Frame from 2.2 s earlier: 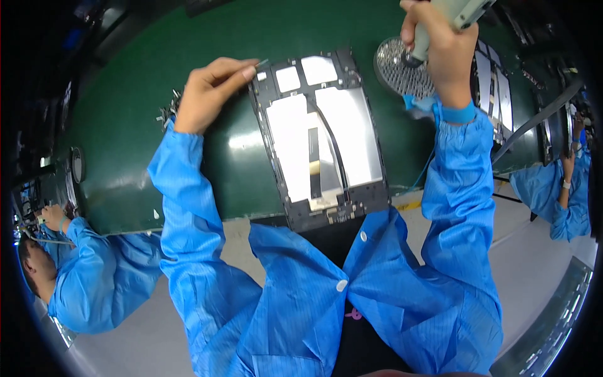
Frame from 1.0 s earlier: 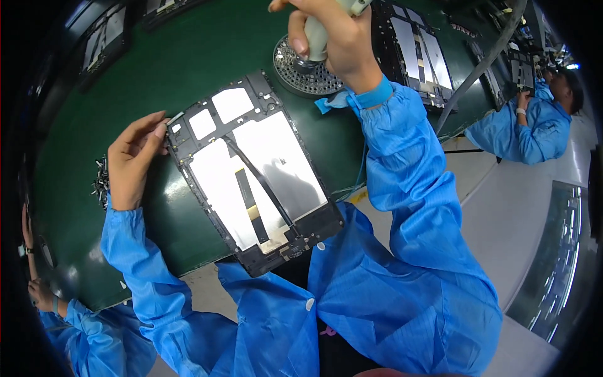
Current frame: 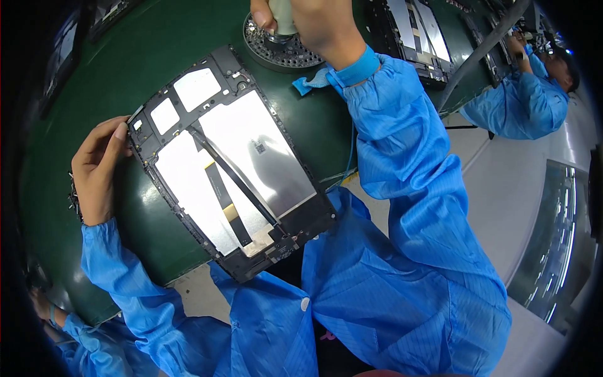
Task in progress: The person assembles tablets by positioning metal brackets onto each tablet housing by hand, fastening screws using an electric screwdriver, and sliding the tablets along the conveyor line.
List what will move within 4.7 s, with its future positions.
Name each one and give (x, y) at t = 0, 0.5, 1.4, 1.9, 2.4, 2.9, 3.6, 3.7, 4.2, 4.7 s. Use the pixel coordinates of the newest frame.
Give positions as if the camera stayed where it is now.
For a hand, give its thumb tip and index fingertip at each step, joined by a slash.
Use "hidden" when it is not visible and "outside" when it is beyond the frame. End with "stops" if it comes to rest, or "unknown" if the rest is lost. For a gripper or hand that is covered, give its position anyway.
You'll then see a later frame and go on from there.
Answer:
electric screwdriver: (283, 15) (141, 52) (111, 136) (116, 136) (115, 142) (115, 139) (77, 64) (86, 39) outside outside
black and silver tablet housing: (229, 162) (257, 165) (282, 149) (281, 150) (281, 151) (279, 153) (245, 168) (240, 163) (141, 6) outside
small metal bracket: (135, 113) (156, 109) hidden hidden hidden hidden hidden hidden hidden hidden
left hand: (119, 131)/(125, 118) (137, 124)/(145, 114) (137, 117)/(147, 109) (135, 120)/(144, 116) (136, 122)/(143, 116) (138, 115)/(143, 107) (287, 252)/(256, 228) (278, 246)/(247, 224) (137, 47)/(119, 31) (50, 90)/(36, 121)

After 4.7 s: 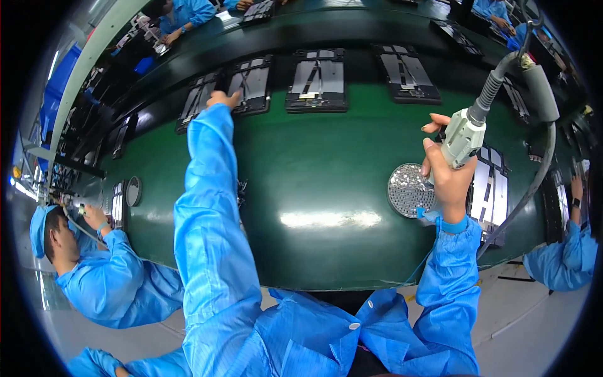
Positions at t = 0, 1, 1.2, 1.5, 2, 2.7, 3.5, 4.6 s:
electric screwdriver: (462, 139) (431, 135) (421, 132) (457, 122) (455, 131) (470, 157) (487, 155) (444, 168)
black and silver tablet housing: (199, 98) (317, 216) (323, 234) (343, 248) (342, 249) (342, 249) (342, 249) (353, 257)
small metal bracket: hidden hidden hidden hidden hidden (269, 154) (303, 172) (325, 190)
left hand: (240, 90)/(215, 97) (276, 232)/(270, 213) (289, 254)/(281, 235) (308, 262)/(301, 243) (222, 177)/(221, 170) (260, 161)/(261, 150) (296, 178)/(300, 167) (315, 194)/(320, 189)
right hand: (427, 142)/(433, 119) (414, 151)/(417, 140) (410, 151)/(412, 139) (422, 132)/(418, 104) (412, 144)/(406, 120) (437, 144)/(433, 139) (458, 143)/(458, 115) (445, 130)/(438, 123)

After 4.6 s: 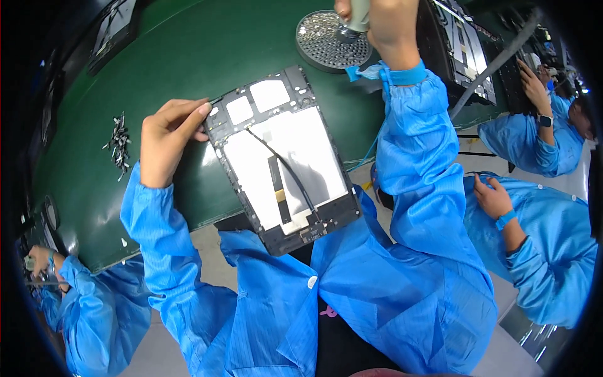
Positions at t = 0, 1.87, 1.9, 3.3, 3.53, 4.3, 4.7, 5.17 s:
electric screwdriver: (358, 13) (320, 18) (318, 17) (185, 108) (188, 108) (187, 112) (186, 113) (190, 106)
left hand: (203, 110)/(208, 102) (189, 116)/(193, 113) (190, 115)/(194, 113) (201, 102)/(206, 103) (202, 100)/(207, 101) (203, 101)/(206, 101) (196, 106)/(198, 104) (197, 101)/(203, 97)
right hand: outside outside outside (138, 58)/(144, 75) (142, 54)/(144, 69) (130, 69)/(134, 78) (126, 78)/(133, 87) (134, 70)/(139, 79)

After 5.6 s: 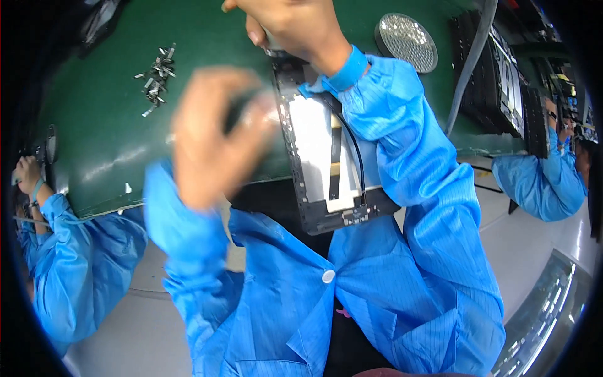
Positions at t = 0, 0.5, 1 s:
electric screwdriver: (273, 40) outside outside
black and silver tablet housing: (334, 146) (314, 108) outside
left hand: (269, 109)/(251, 78) (310, 194)/(282, 149) outside
right hand: outside/(237, 3) outside outside

